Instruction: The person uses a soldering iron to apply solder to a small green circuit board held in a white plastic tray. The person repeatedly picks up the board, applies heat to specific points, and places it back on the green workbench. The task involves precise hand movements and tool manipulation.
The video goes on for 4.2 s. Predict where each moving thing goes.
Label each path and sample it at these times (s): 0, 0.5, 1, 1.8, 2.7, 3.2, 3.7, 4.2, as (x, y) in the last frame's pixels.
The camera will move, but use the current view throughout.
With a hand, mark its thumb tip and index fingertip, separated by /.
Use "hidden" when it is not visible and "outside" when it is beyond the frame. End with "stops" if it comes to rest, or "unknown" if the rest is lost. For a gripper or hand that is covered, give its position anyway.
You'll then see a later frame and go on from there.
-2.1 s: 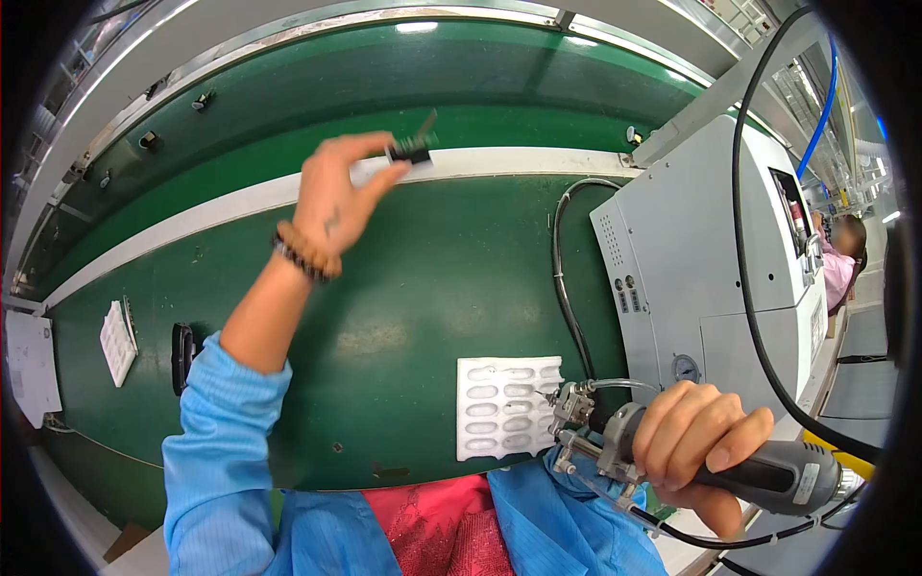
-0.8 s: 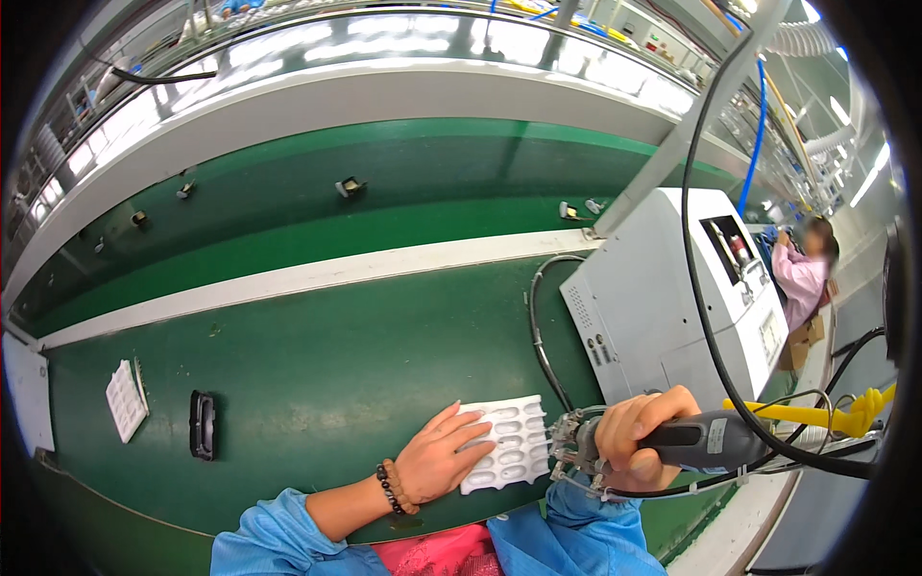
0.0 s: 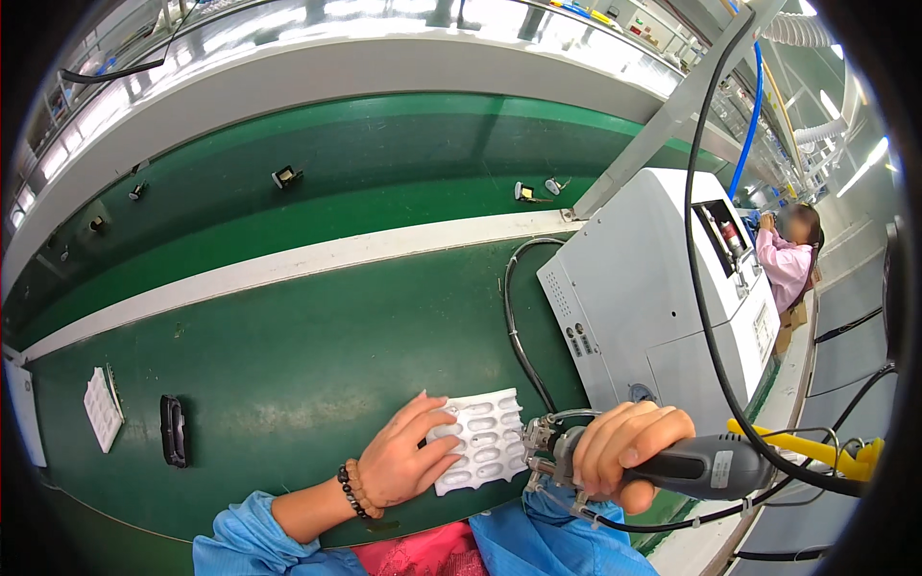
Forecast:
soldering iron with solder feeder: (648, 458) (658, 429) (663, 422) (646, 449) (564, 417) (551, 411) (620, 443) (661, 441)
small green circuit board: (524, 192) (509, 188) (506, 206) (489, 401) (437, 386) (435, 389) (443, 390) (413, 284)
left hand: (453, 452)/(455, 441) (494, 221)/(504, 199) (491, 227)/(489, 215) (461, 422)/(465, 404) (463, 428)/(464, 405) (463, 429)/(465, 407) (463, 428)/(462, 406) (389, 309)/(377, 286)
right hand: (631, 517)/(636, 455) (681, 507)/(671, 449) (678, 475)/(673, 440) (662, 527)/(658, 454) (576, 490)/(583, 424) (554, 497)/(561, 420) (665, 505)/(675, 449) (681, 492)/(681, 455)

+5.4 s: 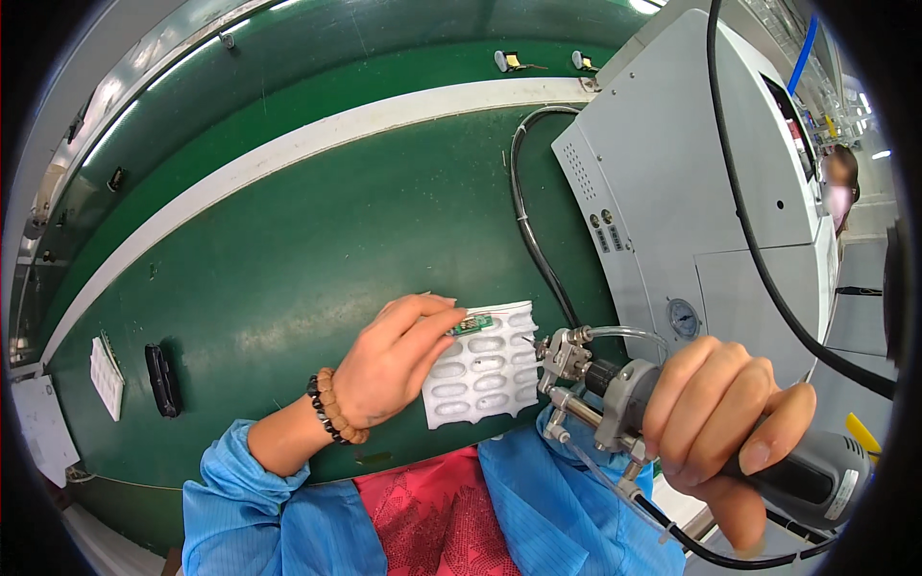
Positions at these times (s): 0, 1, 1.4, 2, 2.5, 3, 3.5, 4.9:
soldering iron with solder feeder: (713, 429) (608, 379) (598, 377) (573, 365) (640, 407) (594, 400) (580, 405) (592, 411)
small green circuit board: (470, 324) (479, 332) (478, 331) (478, 333) (484, 326) stops
left hand: (447, 343)/(461, 316) (462, 347)/(465, 324) (462, 348)/(465, 324) (463, 351)/(465, 328) (463, 345)/(463, 320) (466, 350)/(468, 320) stops
right hand: (718, 537)/(745, 456) (601, 532)/(626, 409) (589, 528)/(618, 410) (561, 538)/(589, 389) outside/(701, 473) outside/(624, 453) (564, 535)/(614, 465) (622, 532)/(606, 529)

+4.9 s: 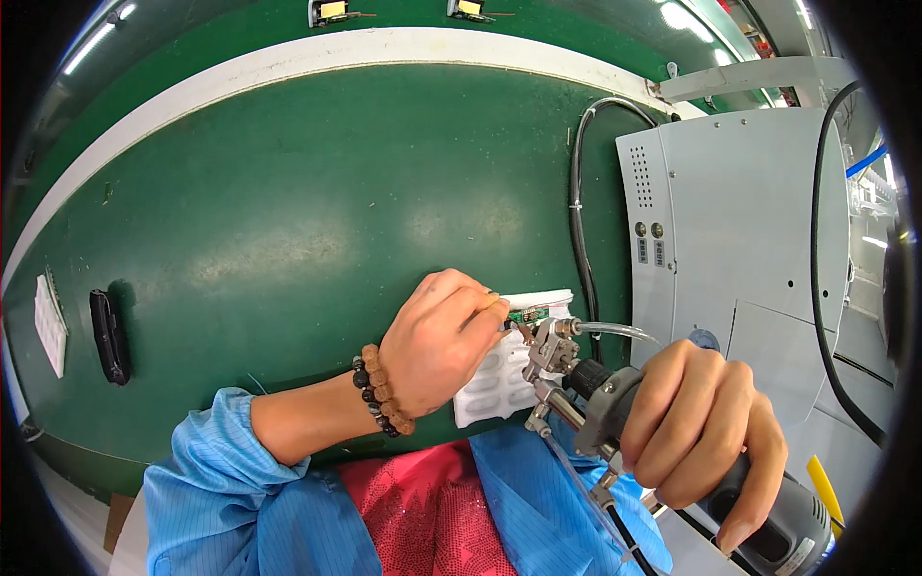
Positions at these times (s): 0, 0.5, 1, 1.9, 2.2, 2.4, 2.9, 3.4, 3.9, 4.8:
soldering iron with solder feeder: (691, 446) (691, 447) (709, 422) (698, 429) (697, 430) (715, 432) (740, 461) (736, 459) (731, 466) (722, 425)
small green circuit board: (524, 315) (526, 316) (521, 320) (519, 321) (518, 322) (518, 319) (436, 167) hidden hidden hidden
small green circuit board: (329, 12) (329, 12) (329, 12) (329, 12) (329, 12) (329, 12) (329, 12) (156, 66) (385, 186) (511, 320)
left hand: (490, 338)/(504, 311) (489, 338)/(503, 310) (489, 339)/(505, 312) (488, 340)/(507, 313) (487, 340)/(505, 313) (490, 338)/(506, 312) (428, 194)/(423, 156) (150, 93)/(152, 69) (312, 195)/(329, 158) (478, 336)/(498, 305)
right hand: (701, 544)/(722, 545) outside/(711, 516) (701, 572)/(744, 492) outside/(733, 499) outside/(726, 490) (726, 562)/(759, 484) outside/(794, 522) (748, 570)/(781, 500) outside/(770, 514) (738, 509)/(760, 469)

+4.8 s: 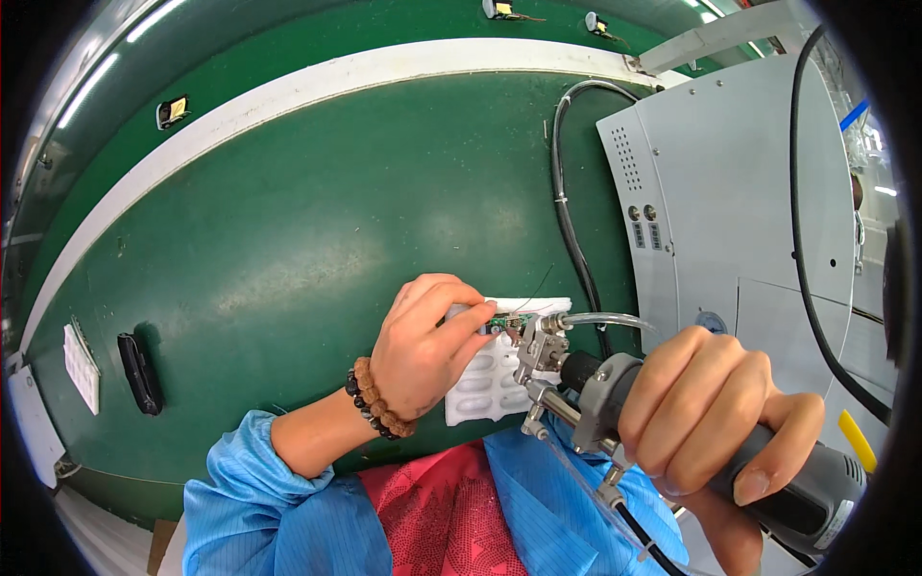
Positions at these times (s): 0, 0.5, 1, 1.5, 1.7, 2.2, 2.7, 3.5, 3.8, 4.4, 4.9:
soldering iron with solder feeder: (699, 429) (684, 417) (712, 420) (734, 458) (739, 467) (740, 453) (741, 469) (706, 439) (695, 428) (716, 431) (734, 464)
small green circuit board: (501, 323) (501, 321) (507, 327) (256, 60) (99, 108) stops
small green circuit board: (173, 111) (173, 111) (173, 111) (173, 111) (173, 111) (64, 155) (509, 319) (511, 321) (510, 322) (509, 318) (380, 102)
left hand: (478, 340)/(490, 309) (480, 339)/(494, 310) (489, 344)/(497, 313) (265, 106)/(252, 91) (127, 128)/(124, 107) (116, 154)/(107, 136) (488, 347)/(514, 320) (496, 338)/(503, 311) (492, 338)/(501, 309) (498, 339)/(500, 310) (359, 126)/(349, 108)
right hand: (714, 524)/(745, 479) outside/(749, 489) (731, 547)/(770, 462) (770, 564)/(807, 501) outside/(797, 513) (734, 561)/(780, 480) outside/(780, 521) (709, 535)/(736, 485) (694, 544)/(726, 478) (732, 572)/(777, 475) (738, 559)/(781, 493)

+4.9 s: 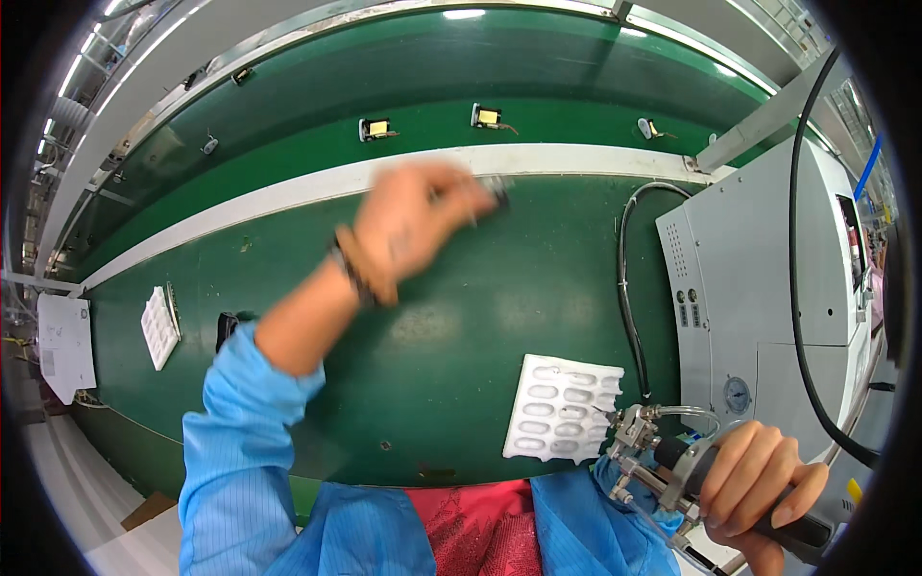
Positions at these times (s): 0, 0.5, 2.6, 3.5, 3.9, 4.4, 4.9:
soldering iron with solder feeder: (735, 487) (738, 477) (701, 434) (737, 468) (734, 457) (733, 465) (700, 418)
small green circuit board: (375, 130) (343, 129) (566, 375) (217, 116) stops
small green circuit board: (487, 117) (487, 117) (487, 117) (326, 138) (410, 187) (576, 372) (564, 373)
left hand: (471, 209)/(463, 193) (333, 140)/(335, 115) (551, 393)/(563, 370) (314, 155)/(321, 132) (388, 203)/(391, 185) (546, 384)/(560, 369) (547, 389)/(559, 362)
right hand: outside/(779, 512) (731, 570)/(771, 499) (706, 534)/(736, 457) (747, 564)/(774, 482) (754, 530)/(764, 494) outside/(773, 503) (713, 492)/(732, 449)

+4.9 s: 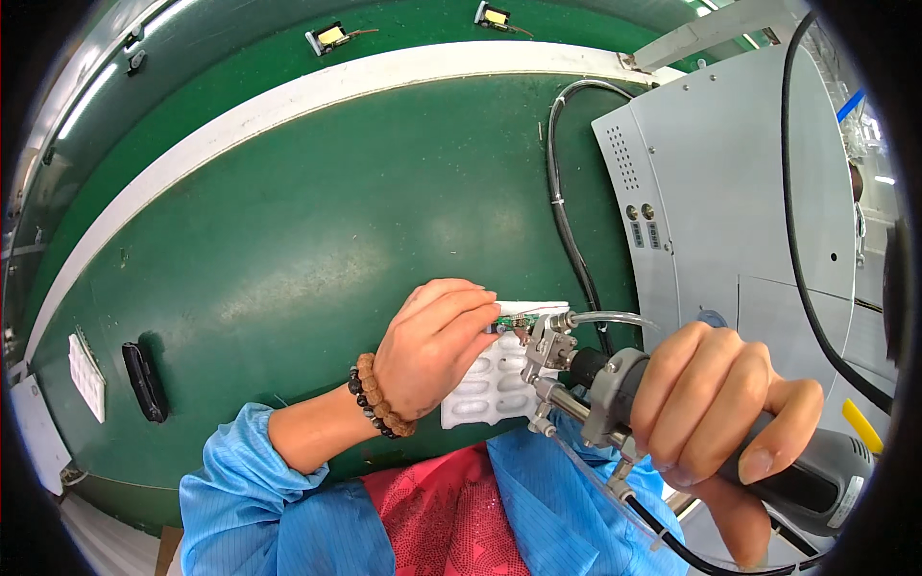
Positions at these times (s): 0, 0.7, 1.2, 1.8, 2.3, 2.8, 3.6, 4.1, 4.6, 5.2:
soldering iron with solder feeder: (709, 420) (690, 410) (705, 427) (740, 464) (734, 454) (747, 457) (713, 432) (689, 423) (739, 471) (739, 468)
small green circuit board: (506, 325) (500, 322) (497, 328) (282, 27) (168, 2) stops
small green circuit board: (327, 39) (327, 39) (327, 39) (327, 39) (187, 66) (531, 328) (511, 326) (503, 325) (518, 319) outside
left hand: (487, 339)/(496, 309) (485, 339)/(496, 310) (495, 342)/(503, 315) (276, 62)/(262, 43) (208, 90)/(206, 69) (489, 334)/(502, 311) (493, 340)/(505, 306) (491, 337)/(506, 298) (499, 330)/(500, 302) (199, 108)/(206, 71)
right hand: (727, 525)/(749, 463) outside/(750, 475) (725, 528)/(758, 477) (744, 557)/(778, 488) (744, 556)/(775, 483) (762, 541)/(778, 494) (696, 538)/(737, 464) outside/(713, 455) (753, 561)/(786, 496) (747, 571)/(770, 513)

